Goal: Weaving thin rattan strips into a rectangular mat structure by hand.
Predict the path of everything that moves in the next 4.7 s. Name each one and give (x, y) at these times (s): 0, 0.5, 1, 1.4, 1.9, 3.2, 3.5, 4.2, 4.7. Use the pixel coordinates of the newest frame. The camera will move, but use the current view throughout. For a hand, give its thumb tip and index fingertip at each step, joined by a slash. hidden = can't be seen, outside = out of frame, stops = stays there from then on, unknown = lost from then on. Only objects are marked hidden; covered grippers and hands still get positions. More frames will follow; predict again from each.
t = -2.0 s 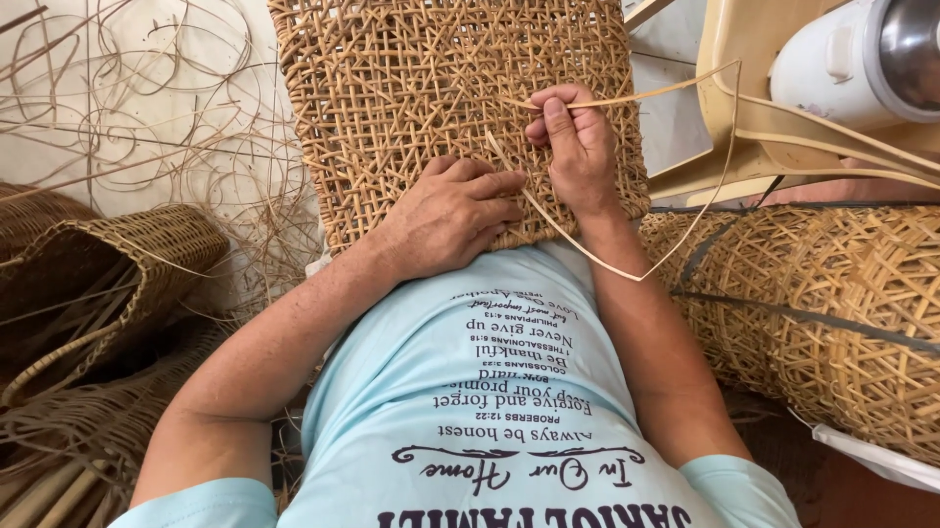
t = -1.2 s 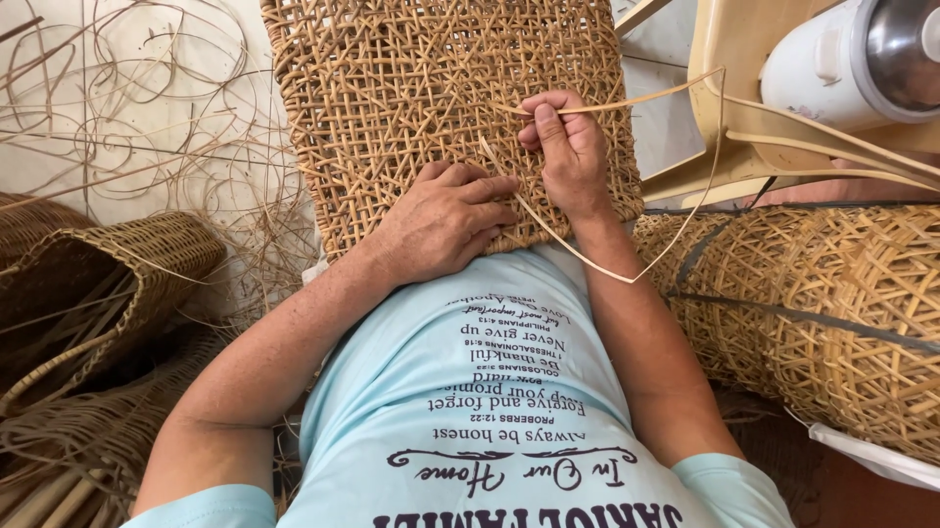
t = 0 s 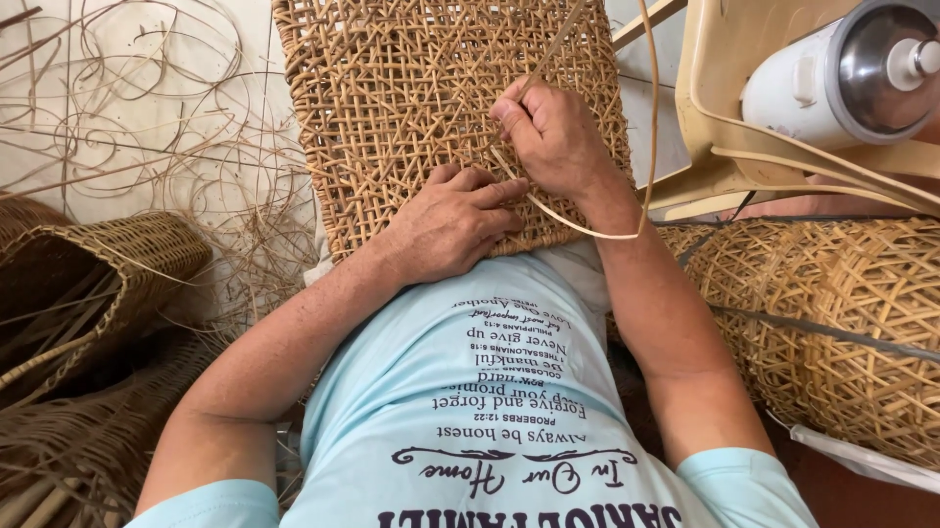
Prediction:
long thin rattan strip: (655, 95) (603, 73) (622, 60) (603, 50) (625, 115) (619, 171) (614, 182) (607, 176) (636, 171)
left hand: (507, 240)/(514, 226) (508, 240)/(517, 226) (505, 239)/(522, 220) (508, 237)/(523, 221) (506, 237)/(518, 221) (460, 154)/(450, 127) stops
right hand: (500, 106)/(498, 122) (490, 98)/(495, 120) (493, 81)/(498, 102) (488, 89)/(500, 117) (502, 126)/(495, 139) (509, 149)/(496, 142) (514, 149)/(501, 143) (514, 153)/(502, 158) (503, 149)/(494, 143)

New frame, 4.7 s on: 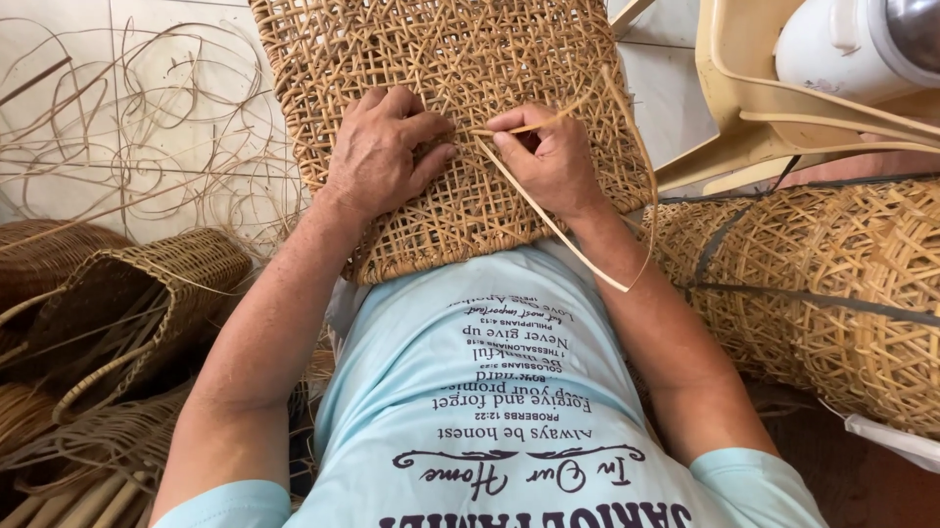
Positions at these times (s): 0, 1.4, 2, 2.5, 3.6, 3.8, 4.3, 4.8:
long thin rattan strip: (640, 147) (646, 172) (712, 112) (680, 136) (649, 147) (658, 141) (663, 126) (667, 127)
right hand: (498, 137)/(488, 132) (489, 155)/(486, 145) (514, 126)/(503, 128) (504, 137)/(496, 136) (499, 152)/(505, 164) stops

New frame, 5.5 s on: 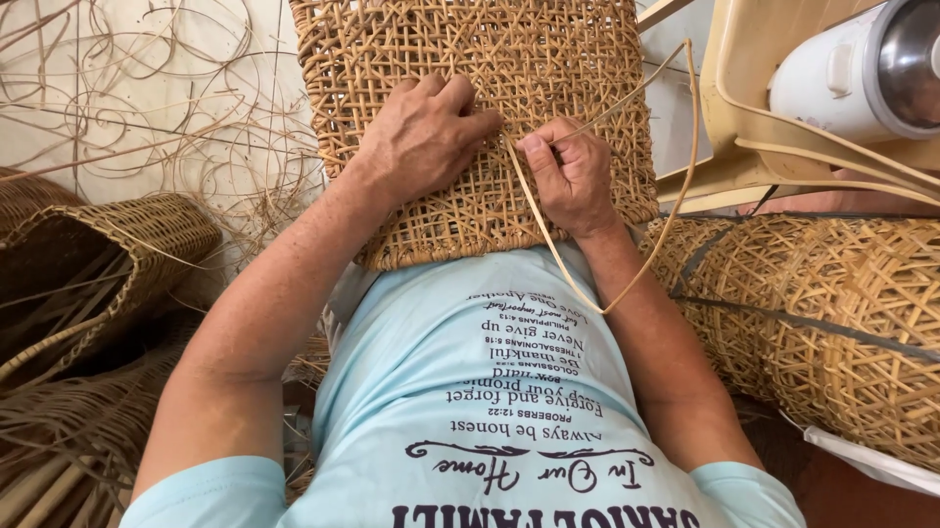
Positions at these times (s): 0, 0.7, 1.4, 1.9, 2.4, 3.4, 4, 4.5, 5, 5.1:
long thin rattan strip: (695, 139) (690, 137) (621, 95) (639, 85) (630, 84) (671, 50) (680, 151) (640, 167) (601, 172) (612, 161)
left hand: (486, 126)/(484, 115) (484, 132)/(478, 120) (477, 129)/(454, 110) (474, 132)/(457, 107) (474, 133)/(456, 107) (499, 192)/(514, 153) (485, 171)/(479, 127) (499, 162)/(472, 115) (492, 168)/(461, 131) (495, 166)/(465, 127)
right hand: (529, 141)/(525, 154) (528, 139)/(524, 150) (522, 114)/(523, 124) (517, 124)/(516, 121) (513, 123)/(510, 115) (513, 117)/(509, 108) (525, 138)/(523, 132) (534, 131)/(531, 132) (512, 127)/(512, 129) (509, 127)/(508, 123)

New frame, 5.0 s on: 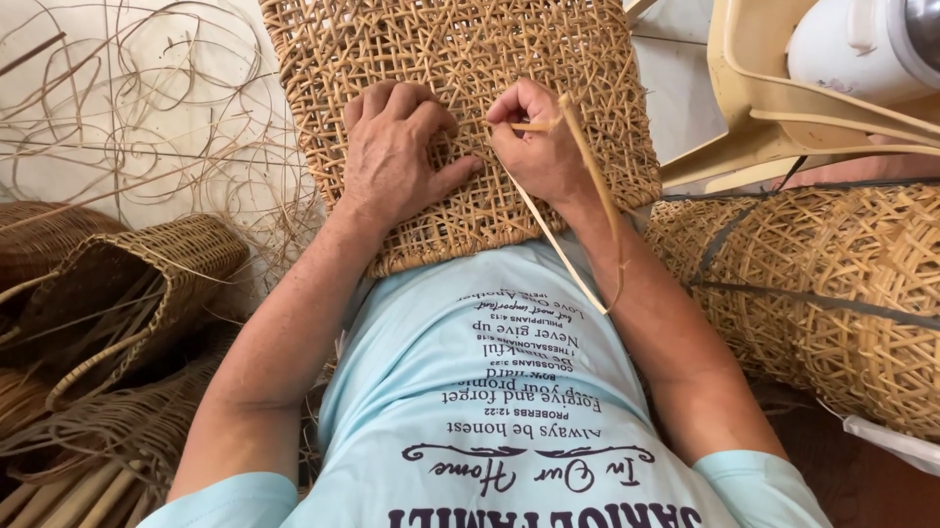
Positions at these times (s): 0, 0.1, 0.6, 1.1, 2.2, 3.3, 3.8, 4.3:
long thin rattan strip: (590, 158) (601, 146) (644, 238) (624, 168) (627, 175) (591, 201) (591, 218) (545, 227)
left hand: (480, 165)/(446, 132) (483, 163)/(449, 127) (497, 194)/(510, 168) (486, 206)/(488, 190) (485, 206)/(493, 194) (470, 174)/(457, 132) (465, 169)/(478, 131) (457, 164)/(468, 145)
right hand: (496, 122)/(495, 124) (493, 122)/(491, 119) (502, 127)/(493, 126) (496, 139)/(489, 134) (498, 157)/(496, 152) (503, 145)/(496, 144) (496, 148)/(488, 138) (502, 141)/(487, 134)

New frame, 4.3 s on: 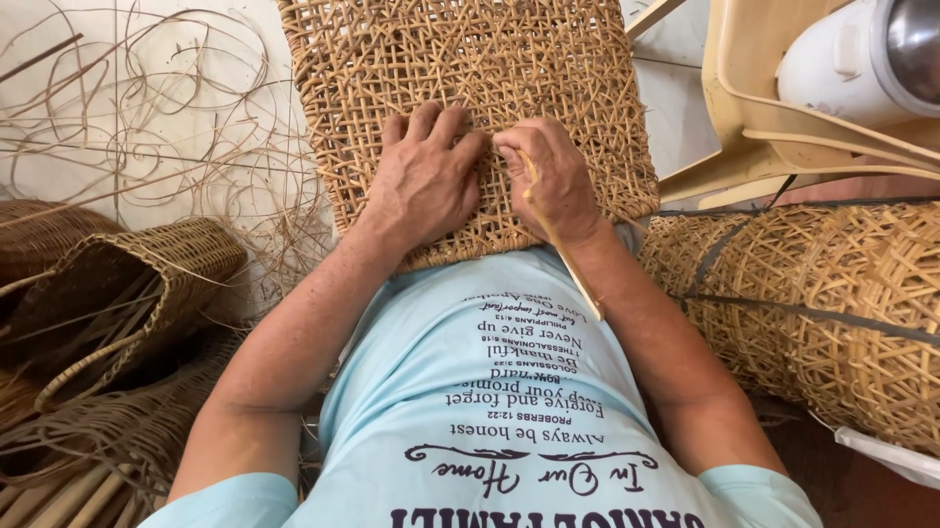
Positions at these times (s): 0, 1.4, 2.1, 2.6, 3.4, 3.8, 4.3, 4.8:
rectangular woven rattan mat: (467, 97) (465, 101) (466, 102) (470, 102) (478, 106) (468, 109) (470, 112) (469, 118)
long thin rattan strip: (549, 230) (658, 153) (647, 157) (654, 153) (664, 148) (611, 201) (606, 201) (517, 162)
left hand: (464, 168)/(474, 149) (475, 181)/(474, 152) (465, 164)/(467, 130) (467, 133)/(456, 127) (469, 109)/(457, 118) (442, 89)/(439, 101) (387, 62)/(396, 68) outside

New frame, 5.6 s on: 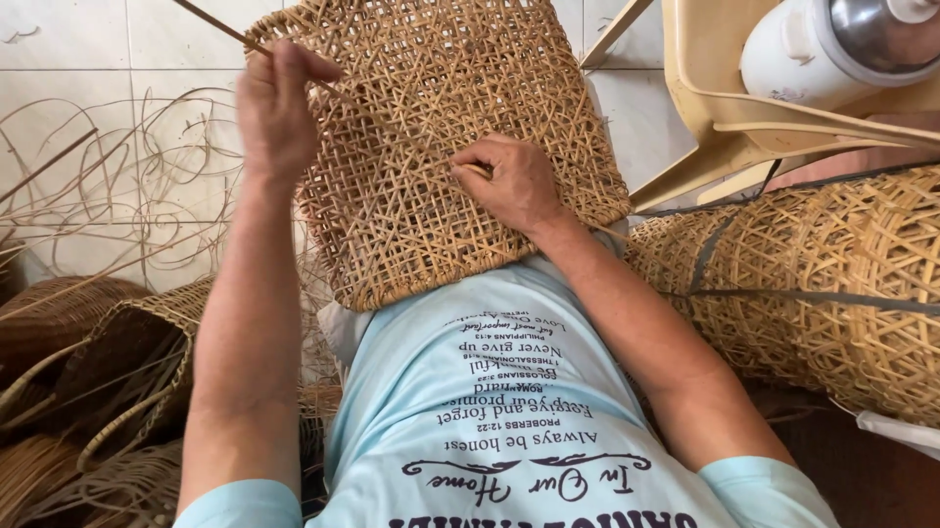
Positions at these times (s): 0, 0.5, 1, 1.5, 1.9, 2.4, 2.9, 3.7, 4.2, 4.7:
rectangular woven rattan mat: (438, 141) (431, 135) (434, 134) (434, 130) (422, 142) (453, 156) (444, 158) (441, 155) (454, 165) (454, 165)
long thin rattan strip: (247, 41) (225, 20) (377, 108) (310, 48) (223, 31) (249, 35) (231, 43) (232, 64) (244, 60) (271, 52)
left hand: (306, 50)/(337, 78) (242, 22)/(275, 5) (326, 10)/(340, 61) (349, 57)/(334, 51) (304, 66)/(301, 57) (335, 79)/(340, 74) (326, 86)/(328, 83) (179, 24)/(190, 25) unknown
right hand: (459, 167)/(458, 164) (468, 159)/(460, 157) (466, 160)/(461, 155) (481, 151)/(469, 139) (564, 160)/(596, 110) (601, 185)/(628, 148) (465, 150)/(457, 142) (465, 142)/(463, 133) outside/(402, 12) (452, 133)/(402, 120)

